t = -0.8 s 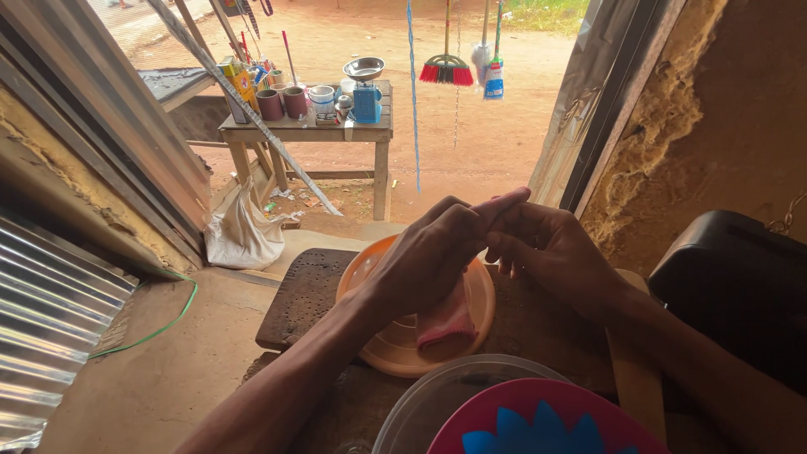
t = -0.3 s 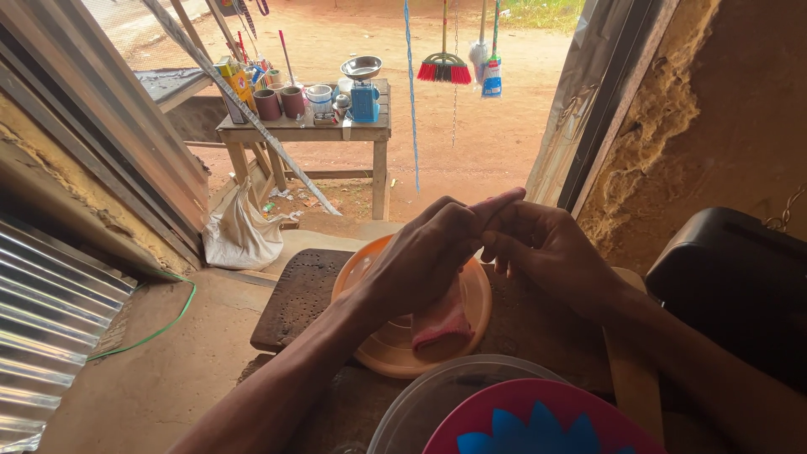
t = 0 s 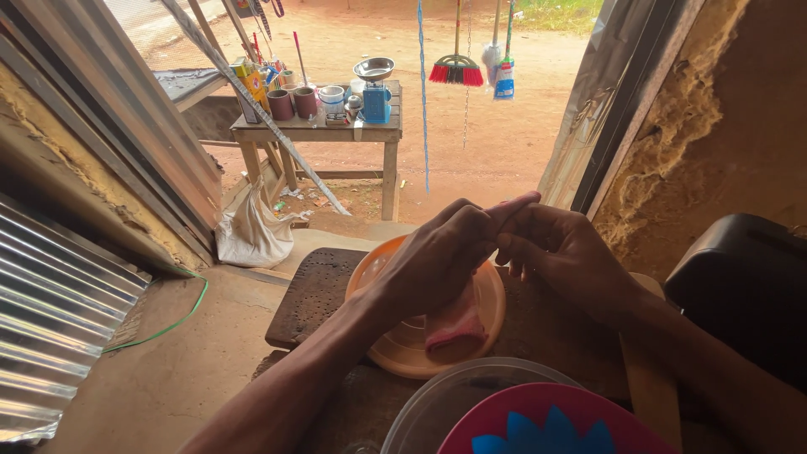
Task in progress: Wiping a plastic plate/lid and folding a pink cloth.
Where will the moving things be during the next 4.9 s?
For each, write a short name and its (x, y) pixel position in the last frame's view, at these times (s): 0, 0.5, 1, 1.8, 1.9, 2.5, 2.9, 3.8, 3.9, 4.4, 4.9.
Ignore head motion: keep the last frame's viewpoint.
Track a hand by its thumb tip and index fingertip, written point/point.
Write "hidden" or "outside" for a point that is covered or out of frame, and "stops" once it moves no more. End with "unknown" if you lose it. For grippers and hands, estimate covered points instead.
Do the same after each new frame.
left hand: (488, 245)/(497, 222) (489, 242)/(486, 236) (494, 245)/(501, 219) (490, 237)/(483, 240) (490, 237)/(483, 240) (489, 236)/(484, 238) stops

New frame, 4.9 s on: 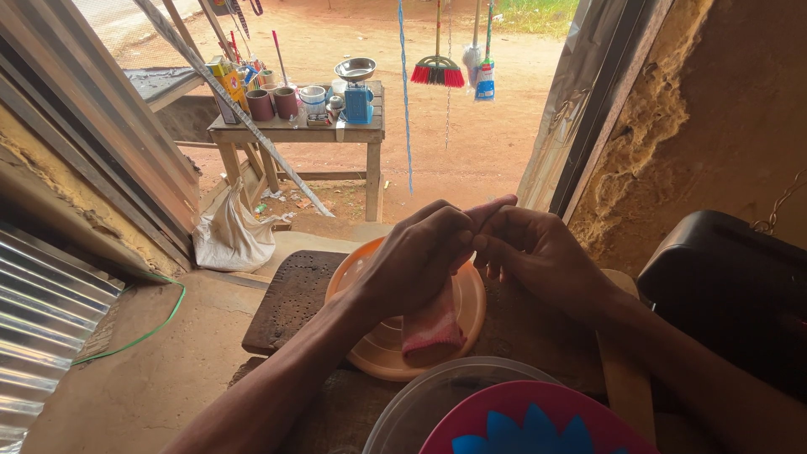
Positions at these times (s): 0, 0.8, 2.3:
right hand: (480, 244)/(475, 248) (480, 246)/(473, 248) (480, 240)/(476, 225)

